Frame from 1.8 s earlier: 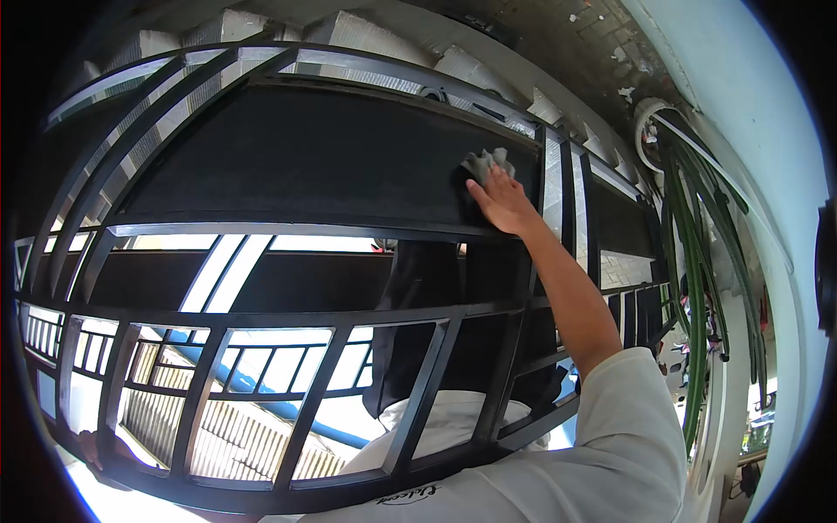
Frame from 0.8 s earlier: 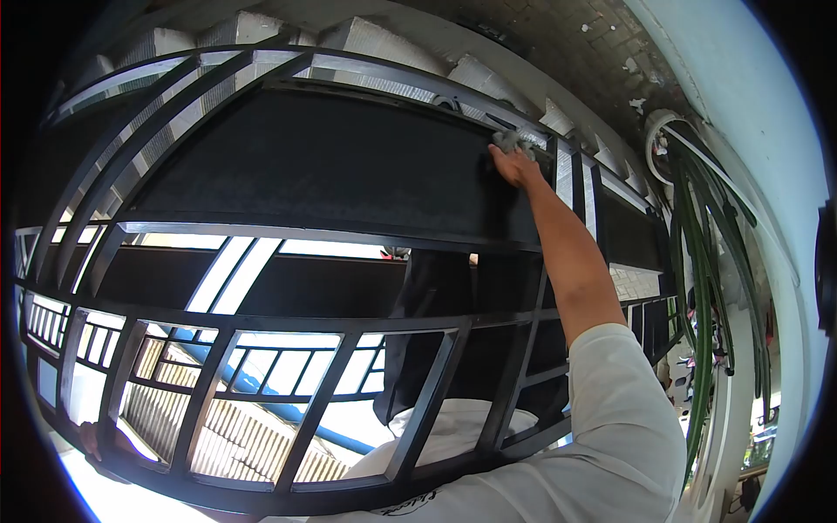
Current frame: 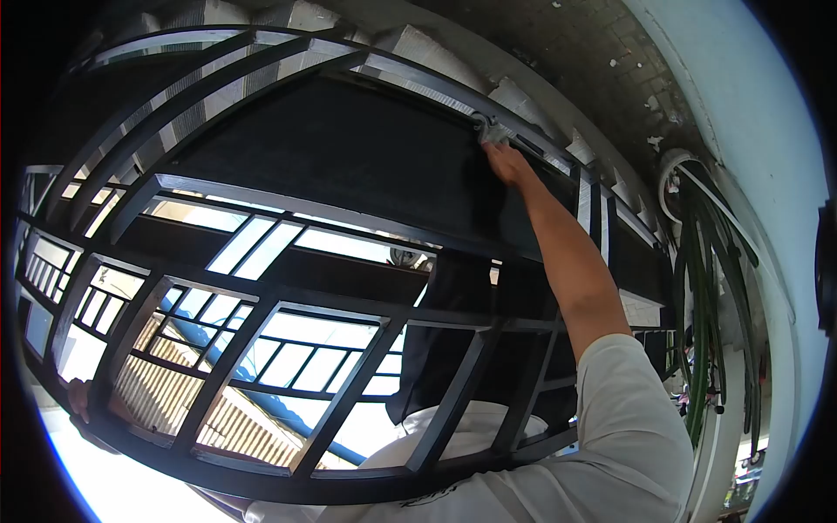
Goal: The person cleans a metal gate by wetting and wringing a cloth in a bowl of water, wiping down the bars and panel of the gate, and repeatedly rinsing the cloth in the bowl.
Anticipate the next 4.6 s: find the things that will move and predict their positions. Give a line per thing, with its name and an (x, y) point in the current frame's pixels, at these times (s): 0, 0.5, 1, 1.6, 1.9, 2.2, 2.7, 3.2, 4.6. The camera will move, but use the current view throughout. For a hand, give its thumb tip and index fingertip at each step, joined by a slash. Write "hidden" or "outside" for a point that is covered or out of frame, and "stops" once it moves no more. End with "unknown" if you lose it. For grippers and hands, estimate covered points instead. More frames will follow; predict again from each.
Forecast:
grey cleaning cloth: (494, 132) (409, 79) (359, 46) (347, 58) (330, 53) (394, 76) (340, 57) (370, 63) (570, 170)
left hand: (73, 411)/(73, 401) (77, 405)/(77, 391) (86, 410)/(90, 415) (86, 412)/(88, 413) (85, 411)/(86, 413) (84, 409)/(87, 413) (83, 412)/(90, 422) (75, 417)/(80, 410) (95, 413)/(98, 408)
right hand: (483, 140)/(484, 143) (392, 88)/(411, 91) (355, 52)/(361, 50) (341, 70)/(344, 50) (329, 70)/(323, 55) (385, 86)/(385, 79) (340, 71)/(340, 66) (381, 82)/(375, 69) (569, 175)/(565, 171)

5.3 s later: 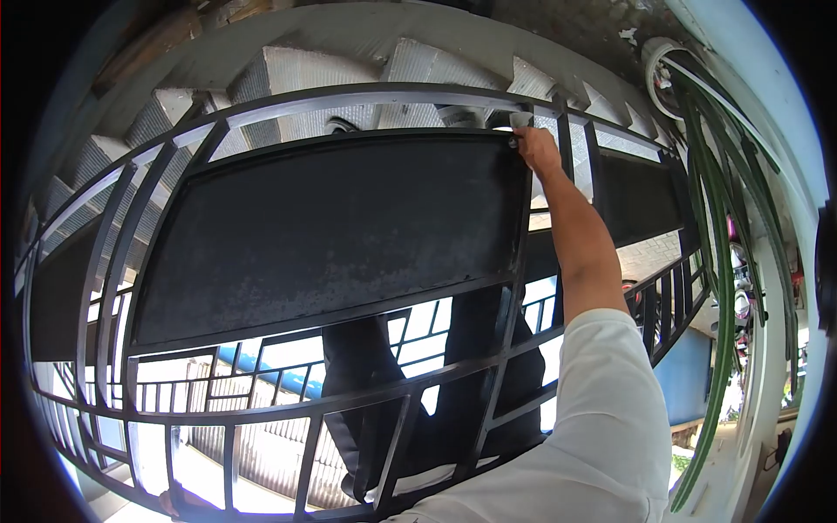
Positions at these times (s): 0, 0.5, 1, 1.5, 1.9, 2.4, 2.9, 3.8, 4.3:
grey cleaning cloth: (519, 126) (469, 124) (516, 120) (316, 135) (207, 508) outside (456, 513) (440, 426) (501, 221)
left hand: (165, 500)/(165, 496) (166, 498)/(165, 494) (165, 501)/(163, 496) (175, 511)/(171, 504) (173, 502)/(174, 499) (164, 494)/(156, 486) (154, 502)/(147, 496) (421, 463)/(432, 473) (494, 237)/(495, 215)
right hand: (516, 136)/(512, 129) (471, 133)/(467, 119) (517, 134)/(515, 135) (332, 138)/(330, 123) outside/(172, 502) outside (456, 518)/(473, 515) (451, 432)/(452, 424) (506, 226)/(509, 217)

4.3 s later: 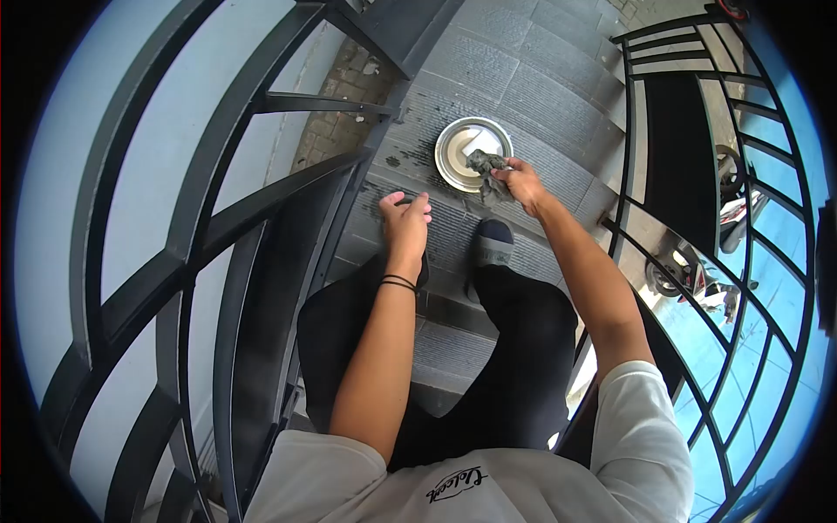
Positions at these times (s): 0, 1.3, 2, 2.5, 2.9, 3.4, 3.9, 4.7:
grey cleaning cloth: (489, 174) (480, 169) (483, 171) (472, 169) (472, 163) (480, 167) (483, 173) (489, 175)
left hand: (427, 197)/(406, 193) (449, 196)/(437, 182) (473, 172)/(469, 167) (463, 166)/(464, 165) (464, 160)/(462, 157) (466, 169)/(460, 166) (480, 170)/(479, 170) (493, 154)/(498, 159)

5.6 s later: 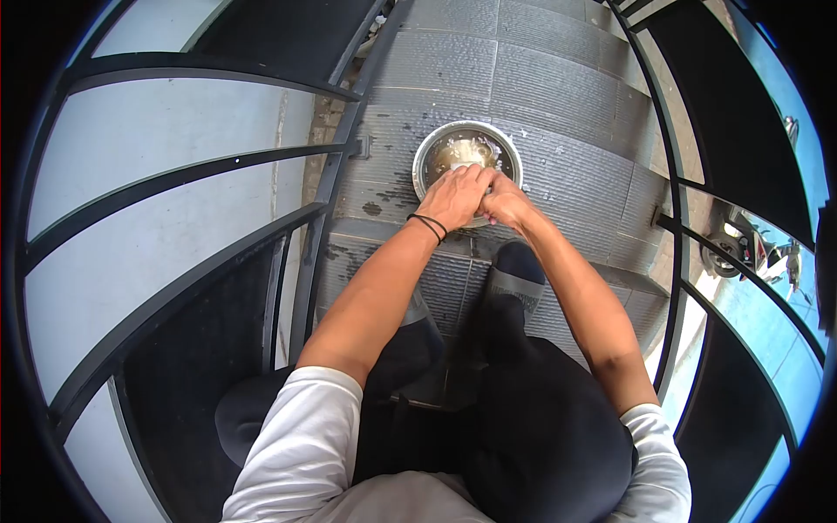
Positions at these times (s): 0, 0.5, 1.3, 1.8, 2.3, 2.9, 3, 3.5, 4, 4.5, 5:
grey cleaning cloth: (485, 191) (488, 188) (491, 183) (484, 178) (474, 170) (469, 188) (465, 189) (459, 194) (472, 208) (471, 217) (464, 186)
left hand: (471, 201)/(488, 174) (462, 193)/(455, 197) (460, 224)/(432, 191) (455, 235)/(426, 201) (458, 220)/(432, 192) (442, 203)/(440, 190) (446, 213)/(441, 195) (457, 214)/(447, 189) (466, 207)/(460, 192) (459, 216)/(452, 198) (461, 199)/(445, 186)
right hand: (474, 199)/(474, 189) (478, 194)/(480, 193) (489, 196)/(500, 190) (486, 175)/(489, 177) (476, 176)/(481, 175) (500, 182)/(496, 178) (493, 185)/(490, 181) (472, 195)/(470, 188) (484, 215)/(487, 204) (495, 220)/(502, 211) (494, 189)/(496, 183)

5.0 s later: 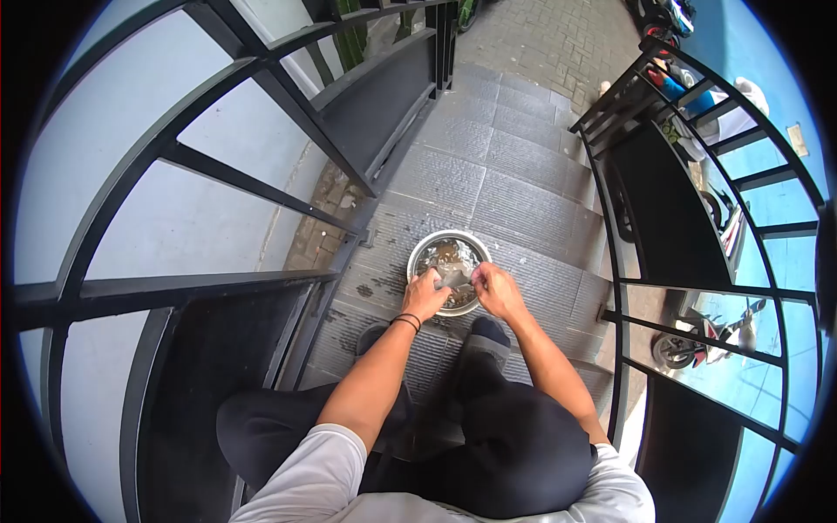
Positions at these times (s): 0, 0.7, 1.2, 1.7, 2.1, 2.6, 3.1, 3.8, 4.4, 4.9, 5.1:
grey cleaning cloth: (454, 276) (453, 292) (451, 284) (449, 278) (451, 281) (446, 292) (457, 286) (462, 280) (458, 288) stops
left hand: (449, 286)/(437, 276) (434, 290)/(436, 287) (434, 288)/(434, 288) (432, 278)/(428, 278) (445, 278)/(444, 276) (434, 267)/(459, 281) (450, 255)/(457, 256) (455, 261)/(465, 260) (455, 281)/(453, 276) (449, 282)/(444, 283) (452, 286)/(455, 275)
right hand: (476, 278)/(478, 275) (468, 289)/(467, 286) (468, 286)/(466, 284) (474, 272)/(476, 269) (450, 289)/(448, 278) (451, 295)/(450, 290) (464, 287)/(465, 285) (459, 291)/(455, 281) (453, 296)/(458, 291) stops

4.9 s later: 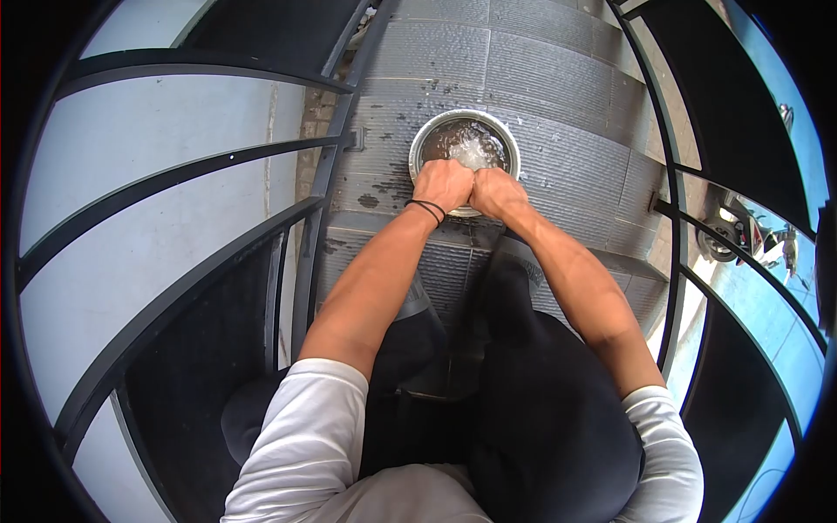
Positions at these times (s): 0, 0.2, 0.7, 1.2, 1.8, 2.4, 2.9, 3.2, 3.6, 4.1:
grey cleaning cloth: (476, 186) (477, 185) hidden hidden (507, 193) hidden (113, 386) (174, 311) (110, 419) (145, 419)
left hand: (461, 181)/(455, 182) (466, 187)/(467, 171) (456, 185)/(456, 179) (463, 189)/(457, 186) (448, 271)/(387, 179) outside (156, 491)/(137, 505) (155, 493)/(135, 503) (151, 503)/(139, 509) (152, 510)/(141, 511)
right hand: (475, 189)/(481, 188) (473, 193)/(480, 189) (461, 205)/(468, 197) (477, 194)/(481, 193) (520, 210)/(502, 189) unknown

